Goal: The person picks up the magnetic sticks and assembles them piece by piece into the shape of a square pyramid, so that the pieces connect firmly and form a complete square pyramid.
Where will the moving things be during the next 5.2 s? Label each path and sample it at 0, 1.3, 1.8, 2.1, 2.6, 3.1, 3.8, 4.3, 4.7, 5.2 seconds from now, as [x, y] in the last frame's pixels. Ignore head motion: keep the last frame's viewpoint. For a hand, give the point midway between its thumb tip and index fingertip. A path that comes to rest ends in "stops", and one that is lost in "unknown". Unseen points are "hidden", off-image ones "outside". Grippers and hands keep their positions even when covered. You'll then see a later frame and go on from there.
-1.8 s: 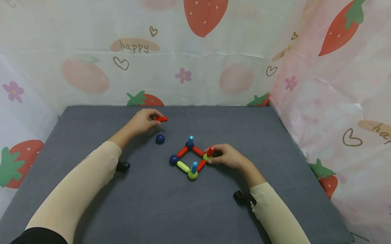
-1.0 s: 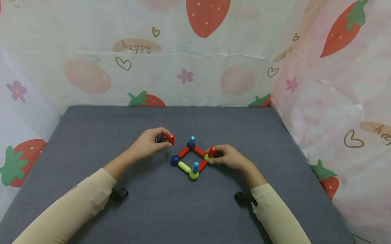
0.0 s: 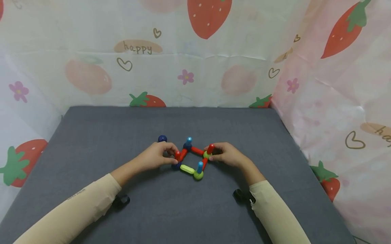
red magnetic stick: [177, 157] [184, 161] [186, 160] stops
left hand: [178, 157] [183, 161] [185, 160] [185, 160] [182, 153] [182, 141] [188, 146] [188, 147] [187, 147] [186, 159]
right hand: [203, 152] [199, 140] [195, 143] [195, 144] [201, 145] [205, 156] [196, 156] [195, 156] [195, 156] [199, 144]

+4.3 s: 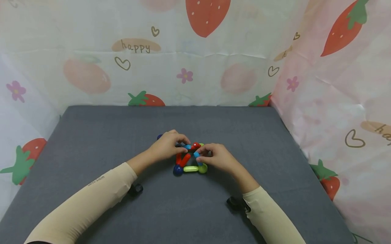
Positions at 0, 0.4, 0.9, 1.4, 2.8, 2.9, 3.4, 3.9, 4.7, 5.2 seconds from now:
dark blue magnetic ball: [159, 137] [159, 137] [159, 137] [159, 137] [159, 137] [159, 137] [162, 139] [161, 138] [175, 138] [187, 144]
left hand: [188, 146] [186, 146] [186, 158] [185, 158] [169, 140] [168, 137] [164, 137] [163, 137] [176, 138] [187, 143]
right hand: [194, 155] [195, 155] [198, 143] [195, 146] [199, 146] stops

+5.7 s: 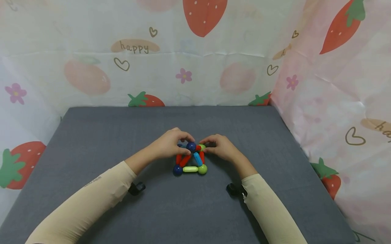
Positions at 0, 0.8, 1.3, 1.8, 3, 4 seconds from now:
red magnetic stick: [185, 161] [185, 161] [185, 161] [185, 159] [183, 159] [176, 155]
dark blue magnetic ball: [191, 147] [191, 149] [191, 149] [191, 149] [188, 150] [182, 145]
square magnetic stick-and-ball assembly: [190, 159] [190, 159] [190, 159] [189, 159] [188, 159] [182, 154]
left hand: [191, 146] [190, 148] [185, 152] [184, 159] [182, 158] [174, 154]
right hand: [199, 145] [198, 145] [198, 145] [196, 143] [188, 146] [184, 142]

